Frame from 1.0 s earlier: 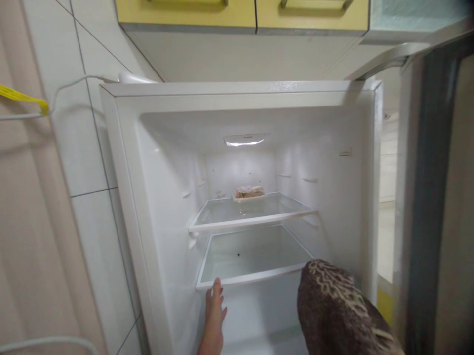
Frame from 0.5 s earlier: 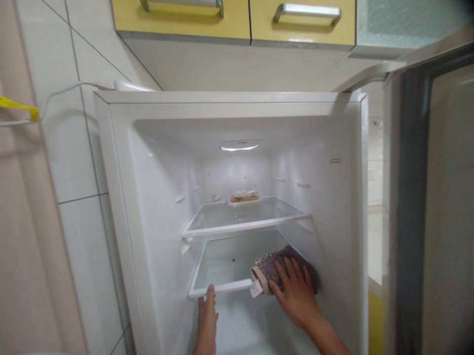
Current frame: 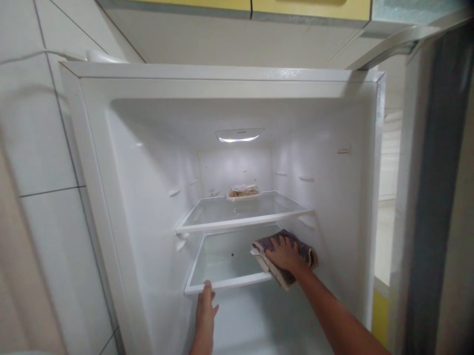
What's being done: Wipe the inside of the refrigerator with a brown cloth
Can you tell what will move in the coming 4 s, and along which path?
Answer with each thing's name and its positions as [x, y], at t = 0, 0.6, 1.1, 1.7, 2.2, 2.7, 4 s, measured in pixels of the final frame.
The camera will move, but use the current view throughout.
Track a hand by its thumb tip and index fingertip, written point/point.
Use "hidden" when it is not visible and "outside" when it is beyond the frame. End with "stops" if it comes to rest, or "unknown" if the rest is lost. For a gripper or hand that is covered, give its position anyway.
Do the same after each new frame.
brown patterned cloth: [285, 255] [264, 240] [221, 256] [285, 254] [274, 238] [215, 250] [216, 258]
left hand: [207, 281]/[211, 282] [209, 280]/[224, 275] [205, 273]/[217, 279] [211, 274]/[220, 289] [207, 275]/[221, 279] [204, 276]/[219, 278] [217, 293]/[222, 301]
right hand: [268, 250]/[272, 239] [248, 231]/[255, 227] [203, 266]/[207, 250] [270, 253]/[272, 242] [259, 236]/[266, 230] [196, 251]/[203, 240] [195, 269]/[200, 256]

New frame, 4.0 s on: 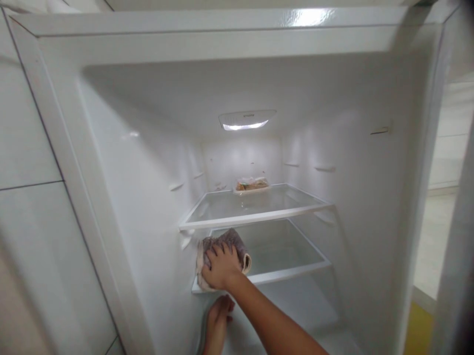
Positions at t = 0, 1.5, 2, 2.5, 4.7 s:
brown patterned cloth: [223, 255] [271, 270] [192, 265] [190, 250] [189, 252]
left hand: [224, 293]/[230, 299] [244, 343]/[243, 351] [239, 308]/[242, 296] [217, 252]/[219, 242] [204, 274]/[213, 258]
right hand: [201, 267]/[206, 253] [261, 252]/[255, 246] [185, 249]/[182, 235] [233, 266]/[230, 244] [292, 273]/[287, 263]

